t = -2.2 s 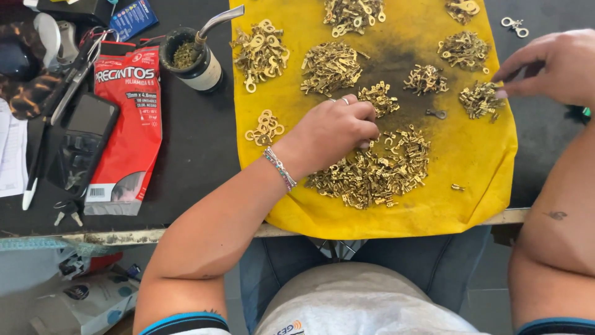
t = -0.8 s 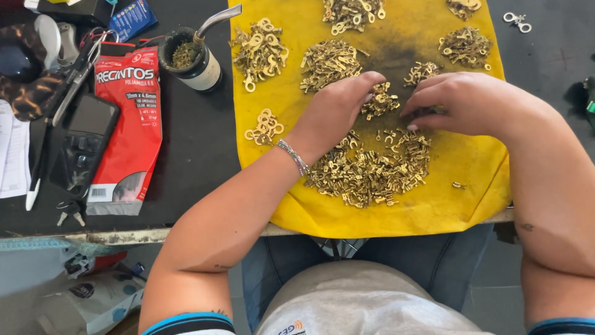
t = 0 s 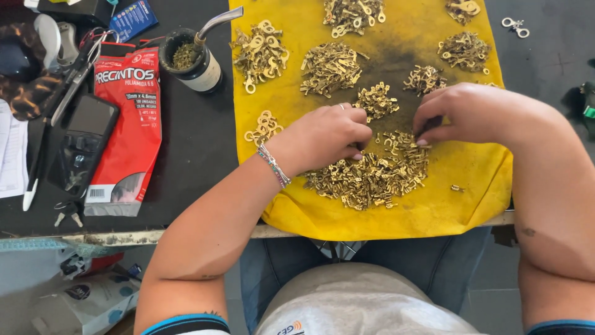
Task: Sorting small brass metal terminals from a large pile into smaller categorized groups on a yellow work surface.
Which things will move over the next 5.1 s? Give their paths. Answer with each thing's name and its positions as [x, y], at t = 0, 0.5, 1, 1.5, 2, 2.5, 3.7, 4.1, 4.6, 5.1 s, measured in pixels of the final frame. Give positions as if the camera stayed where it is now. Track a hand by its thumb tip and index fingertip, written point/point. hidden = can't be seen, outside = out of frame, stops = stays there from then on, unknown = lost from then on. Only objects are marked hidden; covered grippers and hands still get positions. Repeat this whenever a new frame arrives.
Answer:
left hand: [360, 159]/[354, 151] [332, 189]/[333, 157] [340, 174]/[351, 160] [347, 177]/[352, 164] [358, 174]/[361, 168] [359, 158]/[367, 159] [350, 158]/[353, 143] [357, 155]/[351, 142] [356, 188]/[367, 168] [364, 186]/[380, 166]
right hand: [422, 145]/[418, 141] [414, 187]/[408, 185] [392, 185]/[387, 175] [377, 193]/[369, 186] [383, 175]/[373, 169] [407, 133]/[402, 128] [398, 147]/[391, 135] [395, 153]/[387, 145] [396, 174]/[388, 166] [399, 188]/[391, 187]

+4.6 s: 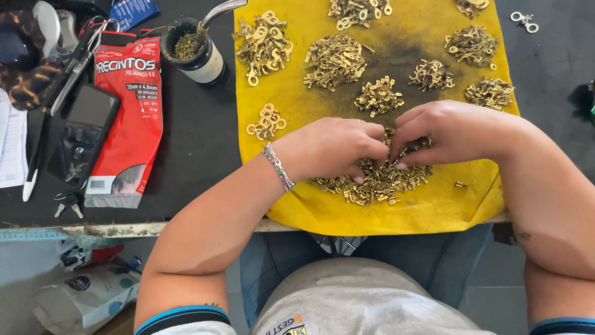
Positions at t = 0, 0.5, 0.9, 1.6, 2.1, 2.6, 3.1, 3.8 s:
small brass terminal: hidden hidden hidden [380, 155] [332, 56] hidden hidden hidden
left hand: [359, 182]/[371, 163] [367, 181]/[384, 161] [365, 178]/[369, 169] [375, 160]/[369, 148] [336, 60]/[329, 49] [348, 132]/[351, 131] [349, 137]/[349, 135] [340, 152]/[338, 145]
right hand: [401, 169]/[393, 161] [403, 183]/[395, 182] [409, 182]/[399, 177] [388, 174]/[382, 162] [393, 167]/[385, 156] [388, 157]/[379, 144] [394, 148]/[388, 134] [360, 146]/[357, 136]

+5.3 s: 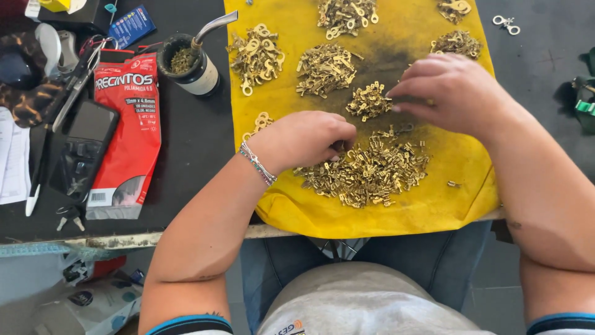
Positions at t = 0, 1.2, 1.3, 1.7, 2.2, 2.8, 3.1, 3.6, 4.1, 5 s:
small brass terminal: hidden [388, 103] [416, 74] [427, 71] hidden hidden hidden hidden hidden hidden
small brass terminal: hidden hidden hidden hidden [368, 114] [429, 68] [426, 64] hidden hidden hidden
small brass terminal: hidden hidden hidden hidden hidden hidden hidden hidden [371, 139] [442, 61]
left hand: [334, 157]/[342, 150] [353, 146]/[350, 126] [347, 153]/[349, 143] [347, 149]/[344, 148] [369, 123]/[374, 107] [308, 140]/[322, 134] [322, 176]/[334, 172] [344, 162]/[343, 161] [367, 141]/[362, 135] [370, 146]/[358, 139]
right hand: [395, 110]/[391, 95] [393, 105]/[390, 100] [417, 75]/[420, 68] [430, 76]/[431, 64] [373, 131]/[374, 115] [433, 71]/[435, 64] [428, 67]/[433, 58] [384, 134]/[383, 122] [374, 163]/[371, 143] [448, 68]/[449, 56]

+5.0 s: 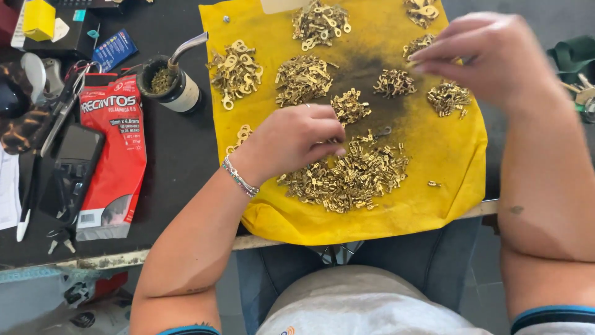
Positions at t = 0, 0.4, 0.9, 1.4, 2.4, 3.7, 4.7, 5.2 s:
small brass terminal: [411, 64] [458, 92] hidden hidden hidden hidden hidden hidden
left hand: [346, 152]/[335, 145] [330, 181]/[328, 167] [349, 185]/[356, 153] [342, 177]/[340, 165] [354, 180]/[349, 177] [353, 170]/[349, 165] [363, 150]/[363, 150] [358, 163]/[351, 153]
right hand: [418, 71]/[417, 59] [458, 101]/[468, 93] [440, 85]/[438, 71] [380, 191]/[364, 175] [411, 133]/[406, 127] [419, 129]/[413, 124] [376, 175]/[377, 160] [406, 129]/[405, 122]

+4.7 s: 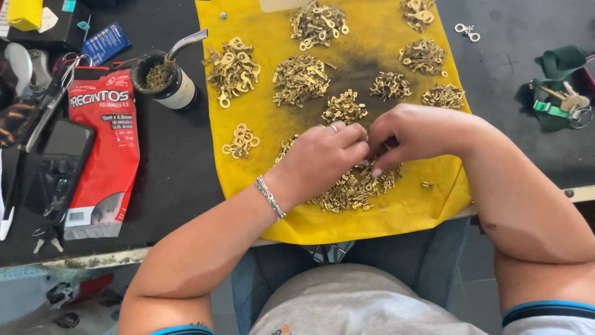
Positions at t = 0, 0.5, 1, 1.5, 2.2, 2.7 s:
left hand: [362, 150]/[362, 150] [356, 163]/[349, 154] [354, 167]/[347, 153] [356, 199]/[353, 161] [360, 161]/[354, 153] [356, 139]/[353, 144]
right hand: [373, 176]/[375, 161] [404, 131]/[403, 124] [369, 162]/[365, 154] [417, 121]/[412, 116] [368, 165]/[365, 149] [367, 151]/[365, 151]

